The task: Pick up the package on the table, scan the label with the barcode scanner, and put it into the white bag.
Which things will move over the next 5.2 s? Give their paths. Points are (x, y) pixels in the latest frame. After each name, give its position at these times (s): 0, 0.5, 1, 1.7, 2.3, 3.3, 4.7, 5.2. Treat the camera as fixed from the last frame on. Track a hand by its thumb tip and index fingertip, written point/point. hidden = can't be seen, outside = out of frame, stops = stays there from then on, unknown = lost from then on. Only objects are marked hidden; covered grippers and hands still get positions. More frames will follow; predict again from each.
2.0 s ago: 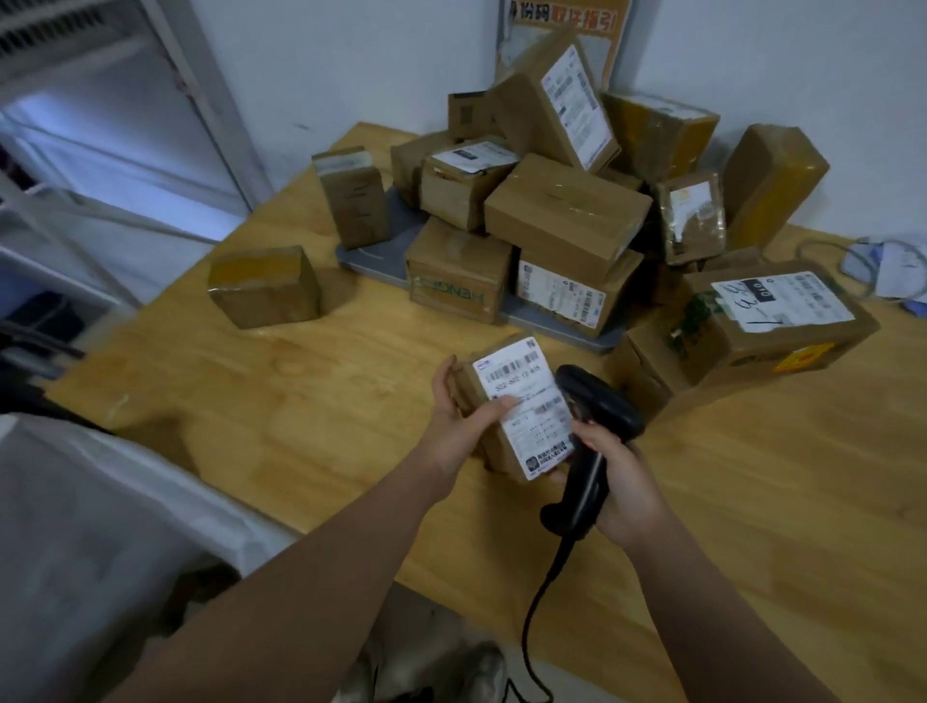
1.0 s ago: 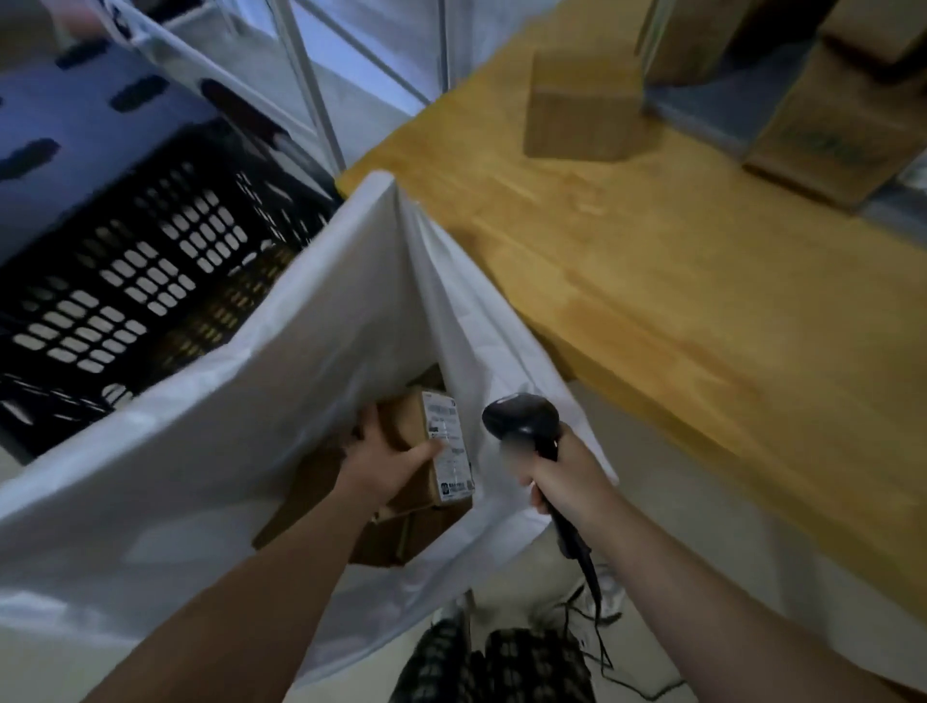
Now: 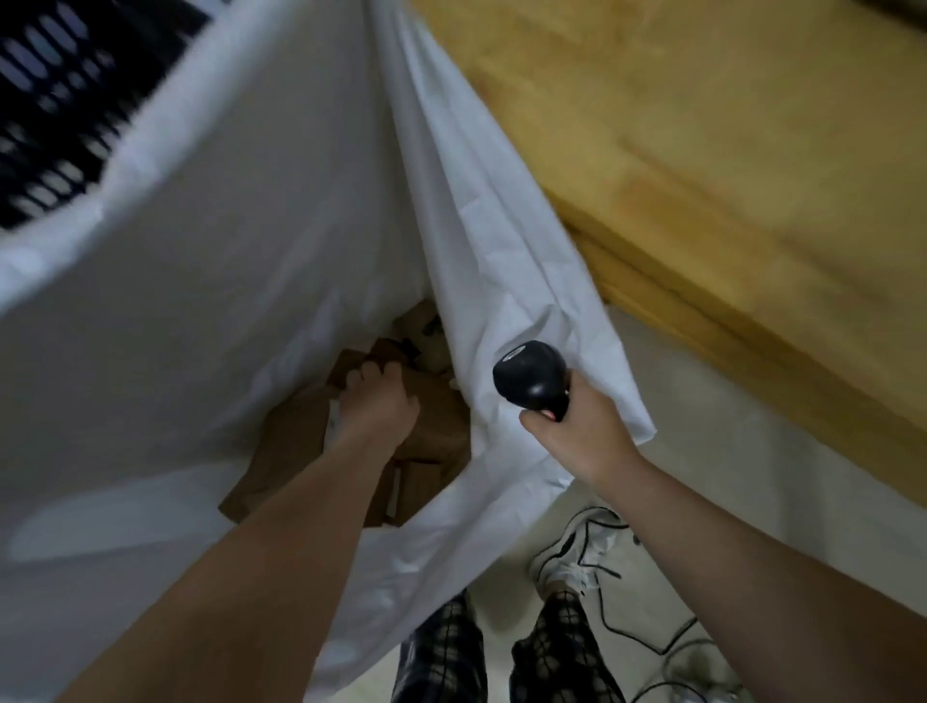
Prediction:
black barcode scanner: (535, 381) (814, 258) outside outside outside outside outside outside
small box with yellow tape: outside outside outside outside outside outside outside (773, 103)
left hand: (411, 390)/(391, 367) (633, 228)/(626, 169) outside outside outside outside outside (814, 79)/(675, 102)
right hand: (522, 410)/(537, 395) (771, 305)/(797, 290) outside outside outside outside outside outside

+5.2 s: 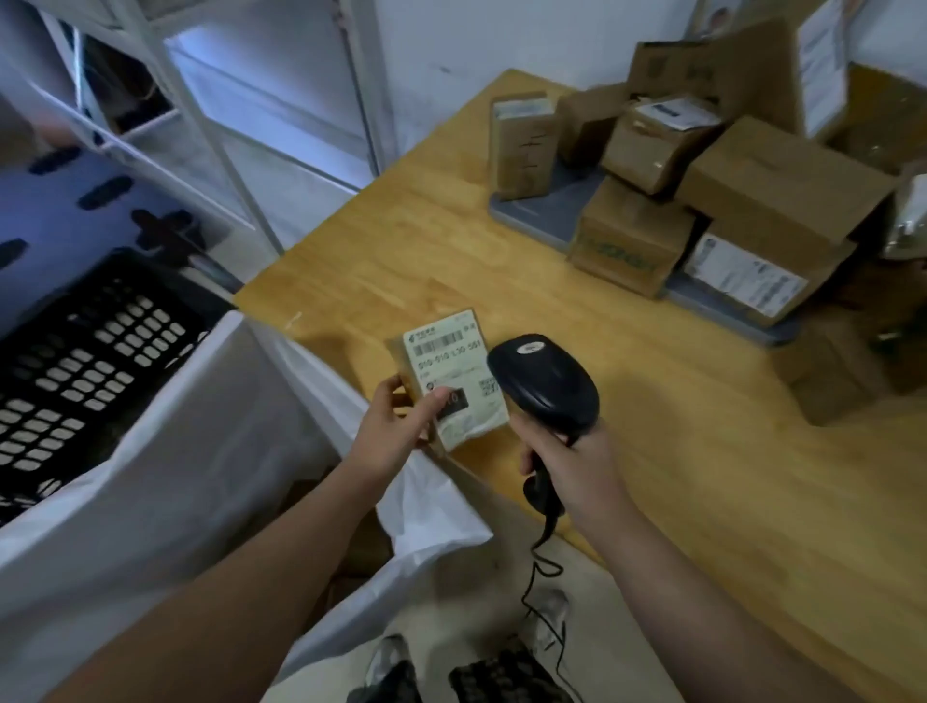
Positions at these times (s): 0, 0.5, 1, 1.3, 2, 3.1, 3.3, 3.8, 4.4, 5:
black barcode scanner: (546, 409) (361, 512) (360, 492) (362, 496) (613, 505) outside outside outside outside (779, 366)
small box with yellow tape: (450, 381) (275, 529) (328, 472) (330, 478) hidden hidden hidden hidden hidden hidden
flat cardboard box with yellow-marked label: (785, 191) (785, 191) (785, 191) (785, 191) (785, 191) (785, 191) (794, 181) (859, 168) (877, 233) (647, 299)
left hand: (443, 385)/(415, 374) (280, 524)/(265, 529) (330, 471)/(316, 482) (319, 479)/(317, 483) (424, 474)/(435, 421) (782, 264)/(831, 172) (801, 244)/(887, 142) (896, 232)/outside (867, 189)/(805, 189) (632, 316)/(613, 303)
right hand: (511, 418)/(524, 453) (350, 540)/(357, 538) (352, 517)/(357, 511) (354, 519)/(361, 512) (574, 510)/(587, 522) outside outside outside outside/(916, 252) (736, 344)/(742, 371)

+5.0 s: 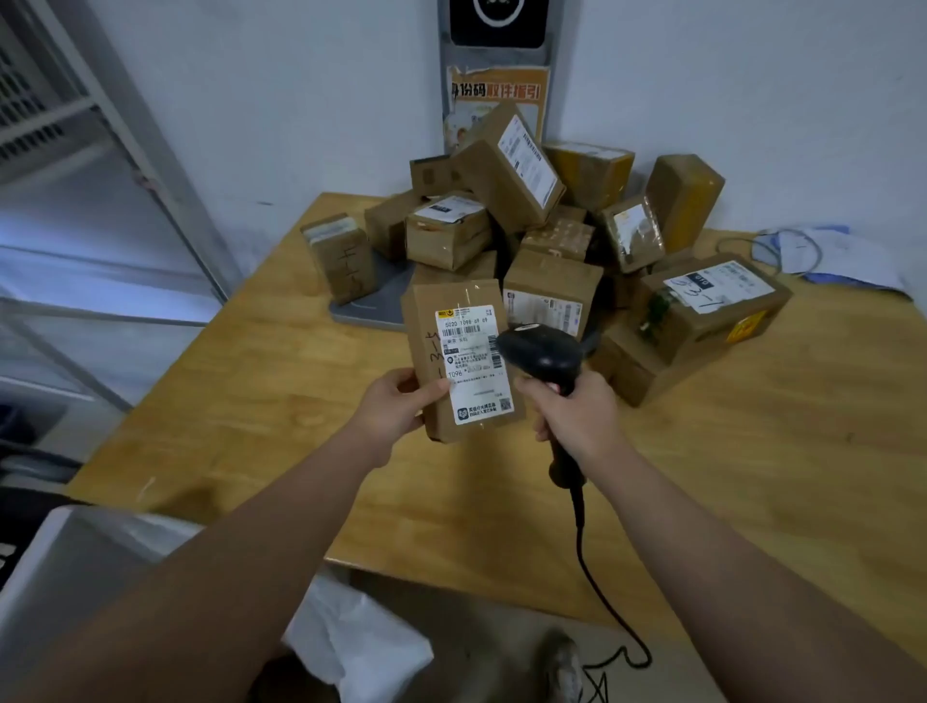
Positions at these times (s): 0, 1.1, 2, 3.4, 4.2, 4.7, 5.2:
black barcode scanner: (550, 384) (523, 436) (253, 611) (231, 679) (448, 412) (662, 321) (670, 261)
flat cardboard box with yellow-marked label: (463, 358) (436, 380) (221, 661) (200, 702) hidden hidden hidden
left hand: (447, 379)/(436, 371) (427, 404)/(410, 397) outside outside (335, 413)/(323, 387) (538, 337)/(529, 308) (575, 318)/(602, 257)
right hand: (519, 377)/(528, 397) (492, 433)/(499, 442) (245, 649)/(276, 650) outside/(244, 691) (434, 424)/(449, 427) (642, 330)/(657, 332) (656, 255)/(657, 260)

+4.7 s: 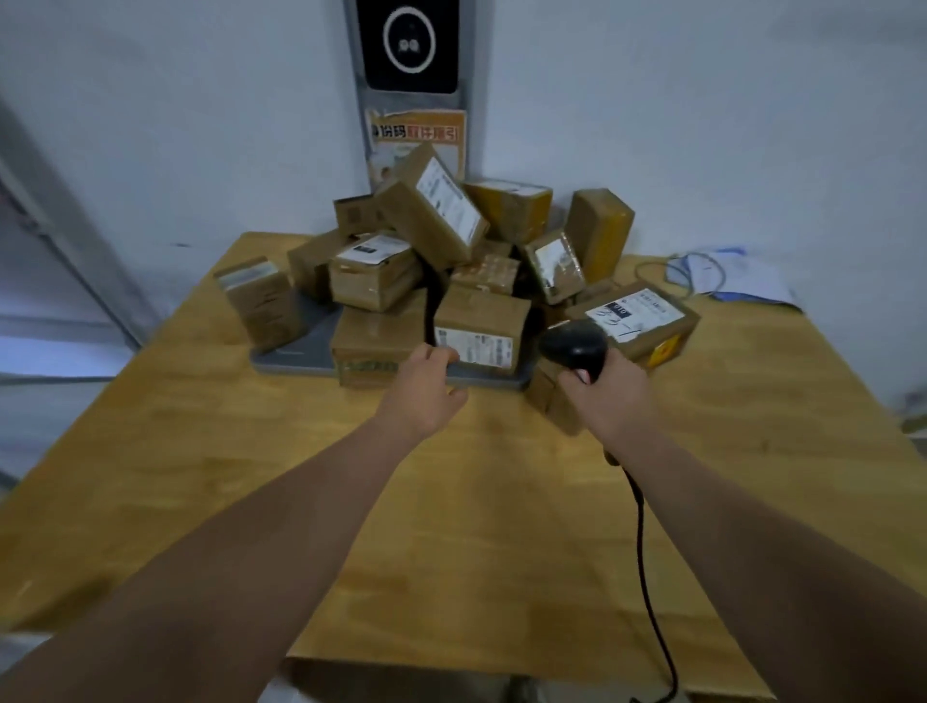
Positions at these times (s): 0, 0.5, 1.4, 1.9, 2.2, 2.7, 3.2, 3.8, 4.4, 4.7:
black barcode scanner: (581, 359) (587, 297) (573, 353) (578, 377) (557, 372) (557, 400) (529, 410) (513, 453) (510, 468) (491, 471)
thick cardboard box with large white label: (481, 328) (483, 328) (466, 299) (473, 329) (438, 395) (478, 378) (423, 406) (407, 424) (409, 425) (390, 426)
left hand: (464, 382)/(454, 352) (505, 355)/(526, 292) (463, 327)/(399, 301) (425, 343)/(406, 349) (431, 333)/(367, 292) (477, 387)/(402, 303) (427, 428)/(366, 349) (412, 441)/(347, 378) (411, 444)/(348, 377) (394, 447)/(327, 392)
right hand: (563, 370)/(577, 371) (573, 292)/(575, 296) (538, 338)/(541, 341) (540, 343)/(549, 334) (502, 379)/(513, 360) (518, 379)/(519, 375) (497, 408)/(511, 426) (471, 467)/(485, 479) (477, 486)/(488, 491) (457, 483)/(462, 487)

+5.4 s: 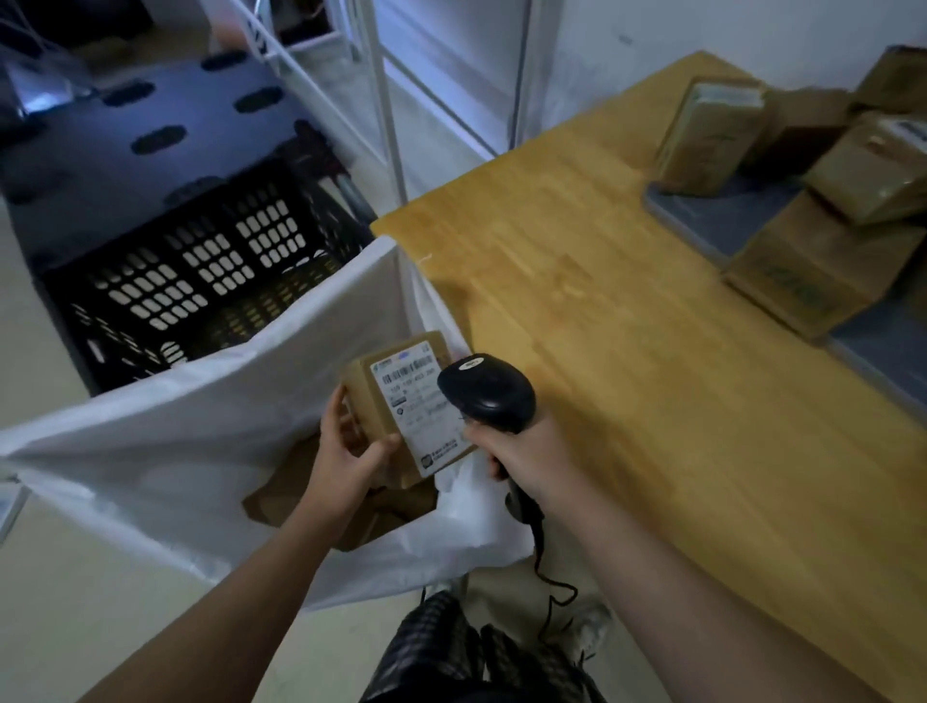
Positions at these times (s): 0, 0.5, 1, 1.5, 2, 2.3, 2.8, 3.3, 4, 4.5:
black barcode scanner: (494, 410) (405, 443) (390, 443) (432, 428) (723, 430) outside outside outside outside outside
thick cardboard box with large white label: (408, 409) (294, 450) (301, 458) (294, 457) hidden hidden hidden hidden hidden hidden
left hand: (396, 439)/(349, 382) (328, 458)/(265, 445) (337, 466)/(330, 435) (372, 451)/(355, 438) (581, 377)/(583, 337) (775, 386)/(778, 342) outside outside outside outside
right hand: (466, 430)/(483, 450) (385, 457)/(393, 461) (372, 454)/(378, 459) (416, 450)/(421, 454) (680, 437)/(684, 458) (907, 459)/(914, 487) outside outside outside outside

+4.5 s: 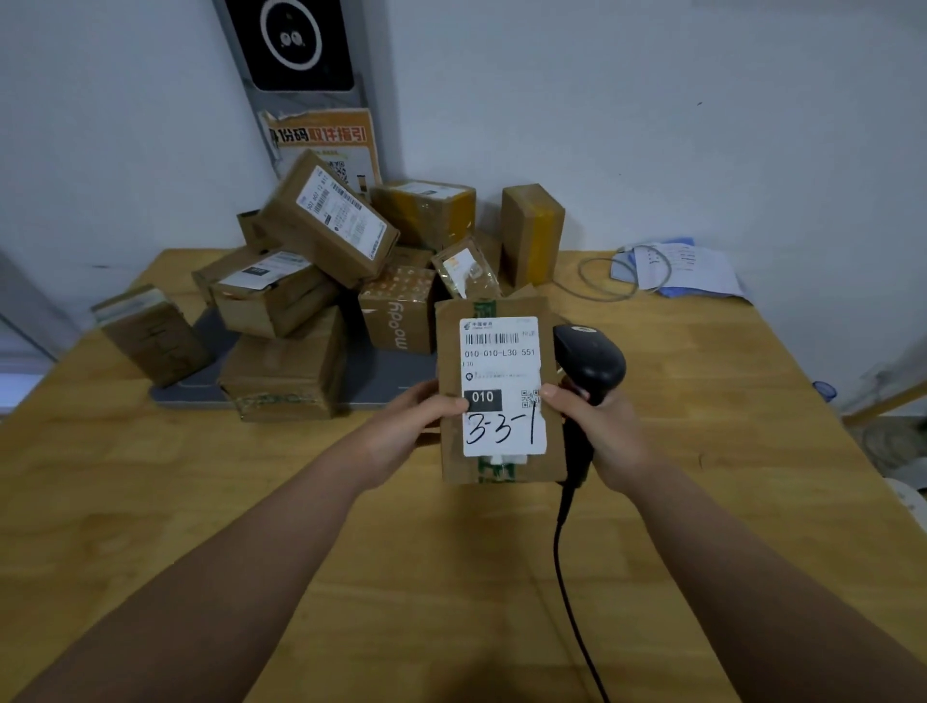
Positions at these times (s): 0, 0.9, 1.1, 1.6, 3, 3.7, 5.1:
black barcode scanner: (587, 388) (504, 423) (503, 420) (489, 425) outside outside outside
green-taped box marked 3-3-1: (501, 390) (404, 394) (404, 395) (401, 394) outside outside hidden
left hand: (465, 403)/(470, 387) (402, 411)/(382, 394) (402, 412)/(380, 396) (398, 413)/(370, 398) outside outside outside
right hand: (540, 390)/(538, 378) (474, 431)/(485, 449) (475, 432)/(487, 451) (457, 435)/(470, 456) outside outside outside

